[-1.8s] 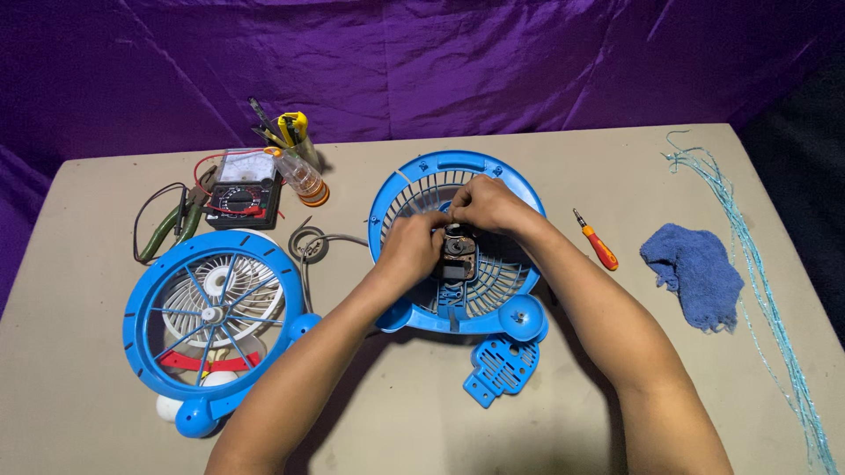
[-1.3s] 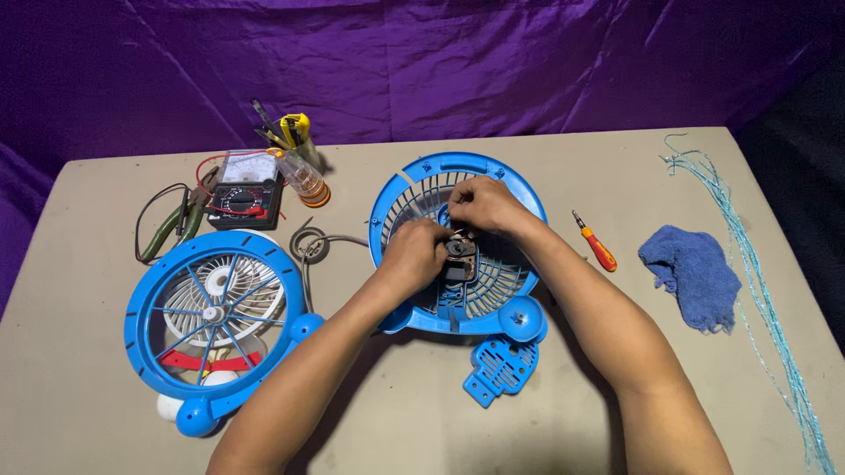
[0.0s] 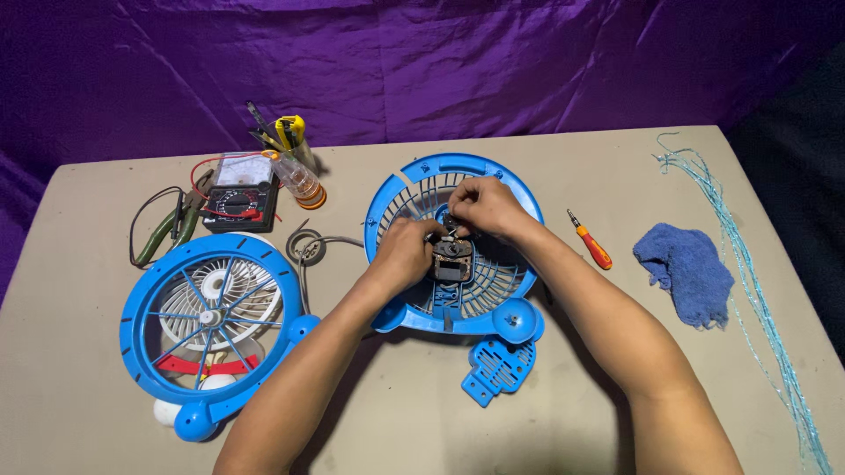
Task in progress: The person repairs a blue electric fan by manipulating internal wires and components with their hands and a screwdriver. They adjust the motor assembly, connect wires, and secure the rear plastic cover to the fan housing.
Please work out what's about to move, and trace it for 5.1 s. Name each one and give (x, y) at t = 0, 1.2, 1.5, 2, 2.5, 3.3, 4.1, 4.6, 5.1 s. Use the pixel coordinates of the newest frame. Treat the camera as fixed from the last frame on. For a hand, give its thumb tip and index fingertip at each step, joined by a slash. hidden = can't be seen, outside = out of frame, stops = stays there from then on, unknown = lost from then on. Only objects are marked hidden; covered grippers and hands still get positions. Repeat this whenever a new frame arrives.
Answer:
left hand: (427, 245)/(441, 232) (435, 244)/(447, 218) (441, 249)/(450, 241) (432, 250)/(449, 239) (425, 246)/(447, 239) (422, 247)/(444, 239) (437, 262)/(451, 230) (430, 236)/(444, 222) (442, 225)/(442, 224)

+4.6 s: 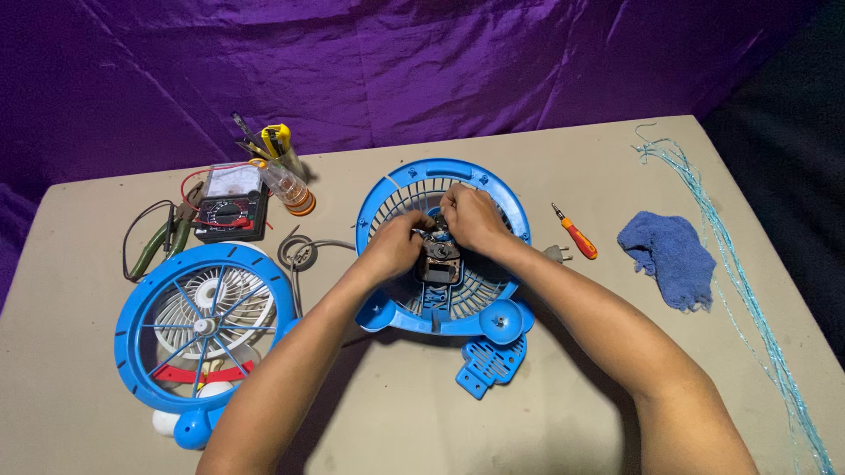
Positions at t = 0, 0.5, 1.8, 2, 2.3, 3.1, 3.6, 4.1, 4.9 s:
left hand: (416, 236)/(430, 222) (429, 225)/(429, 224) (431, 222)/(431, 210) (433, 216)/(434, 210) (439, 231)/(436, 211) (428, 221)/(427, 211) stops

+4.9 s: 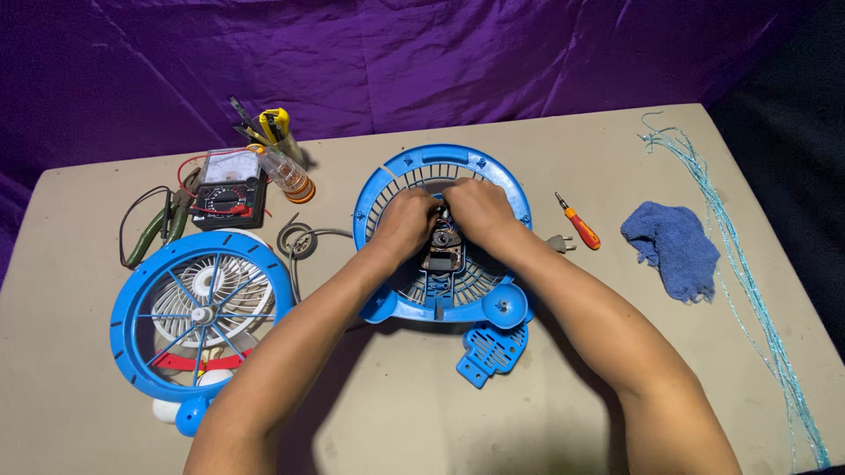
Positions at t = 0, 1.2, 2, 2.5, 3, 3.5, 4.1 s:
left hand: (434, 213)/(440, 204) (434, 231)/(443, 215) (432, 229)/(440, 215) (435, 232)/(439, 217) (431, 231)/(444, 214) (446, 201)/(453, 192) (445, 198)/(443, 196)
right hand: (459, 204)/(455, 205) (471, 209)/(448, 205) (453, 205)/(452, 204) (447, 203)/(447, 199) (457, 192)/(455, 184) (511, 173)/(500, 187) (505, 177)/(500, 180)

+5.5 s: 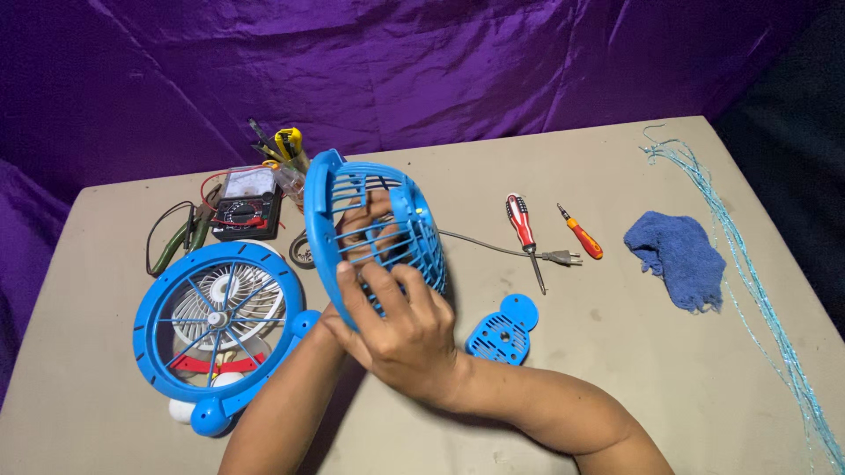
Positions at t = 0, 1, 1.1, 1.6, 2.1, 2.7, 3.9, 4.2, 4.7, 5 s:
blue rear fan cage housing: (375, 239) (379, 231) (376, 228) (376, 228) (380, 226) (392, 222) (468, 218) (466, 218) (477, 220) (483, 204)
small metal fan motor with wires: hidden hidden hidden hidden hidden hidden (449, 234) (446, 234) (468, 234) (467, 229)
left hand: (397, 226)/(402, 216) (398, 218)/(404, 209) (394, 218)/(401, 213) (399, 219)/(407, 211) (402, 213)/(411, 203) (413, 212)/(418, 198) (509, 217)/(512, 213) (503, 221)/(505, 216) (480, 205)/(485, 191) (354, 210)/(360, 197)
right hand: (331, 318)/(342, 266) (381, 312)/(366, 296) (422, 256)/(414, 240) (426, 216)/(422, 204) (426, 208)/(426, 201) (434, 203)/(435, 198) (526, 208)/(520, 206) (554, 192)/(541, 187) (580, 163)/(569, 154) (414, 207)/(408, 199)

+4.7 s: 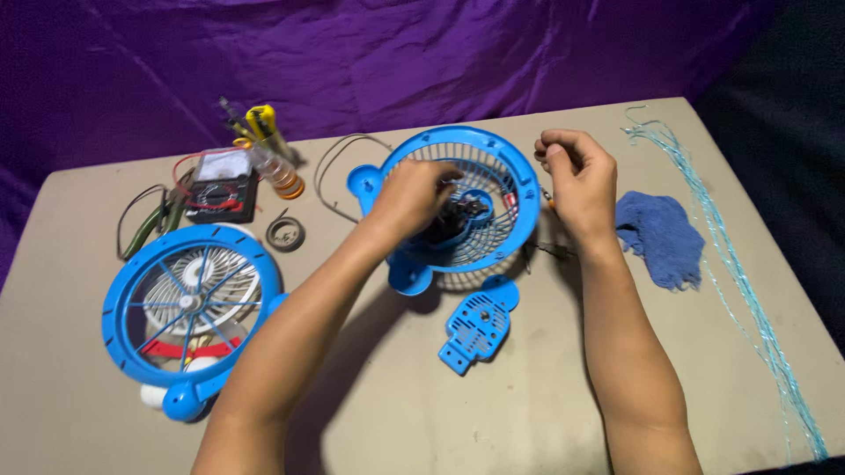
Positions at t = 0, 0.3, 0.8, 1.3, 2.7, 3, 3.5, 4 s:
blue rear fan cage housing: (456, 206) (462, 189) stops
blue spoked front fan guard: (189, 303) (189, 303) (189, 303) (190, 295) (61, 305) (86, 301) (163, 301) (179, 288)
small white three-lobed plastic piece: hidden hidden hidden hidden hidden (194, 325) (275, 256) (459, 182)
left hand: (454, 188)/(459, 175) (323, 192)/(329, 179) (141, 272)/(138, 262) (119, 313)/(93, 307) outside (9, 353)/outside (82, 324)/(64, 322) (118, 277)/(82, 269)
right hand: (551, 145)/(541, 136) (383, 188)/(378, 181) (241, 260)/(245, 255) (240, 257)/(254, 228) (186, 351)/(168, 341) (201, 333)/(186, 316) (280, 236)/(263, 251) (474, 164)/(455, 174)

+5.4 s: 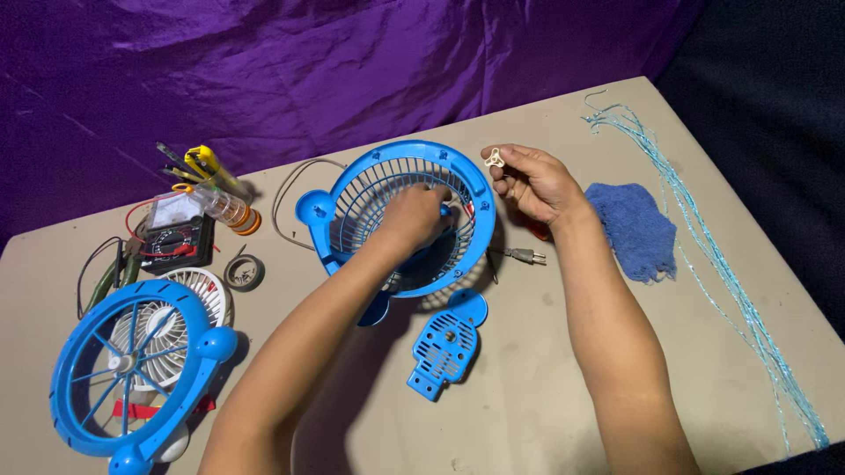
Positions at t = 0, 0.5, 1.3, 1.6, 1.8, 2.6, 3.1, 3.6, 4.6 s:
blue rear fan cage housing: (407, 220) (401, 225) (401, 222) (403, 227) (402, 228) (373, 236) (364, 254) (360, 255) (327, 268)
small metal fan motor with wires: hidden hidden hidden hidden hidden (396, 221) (373, 243) (369, 251) (322, 250)
small white three-lobed plastic piece: (494, 158) (487, 162) (481, 165) (471, 166) (463, 167) (423, 172) (408, 174) (410, 190) (367, 208)
left hand: (449, 221)/(448, 196) (433, 211)/(441, 199) (437, 227)/(447, 207) (438, 228)/(438, 210) (438, 229)/(442, 204) (411, 218)/(402, 184) (393, 230)/(373, 206) (389, 233)/(371, 209) (334, 242)/(324, 235)
right hand: (506, 148)/(488, 155) (499, 152)/(483, 157) (491, 154)/(476, 160) (473, 171)/(464, 175) (463, 178)/(458, 182) (427, 159)/(416, 163) (411, 167)/(401, 167) (421, 179)/(409, 182) (376, 201)/(368, 199)

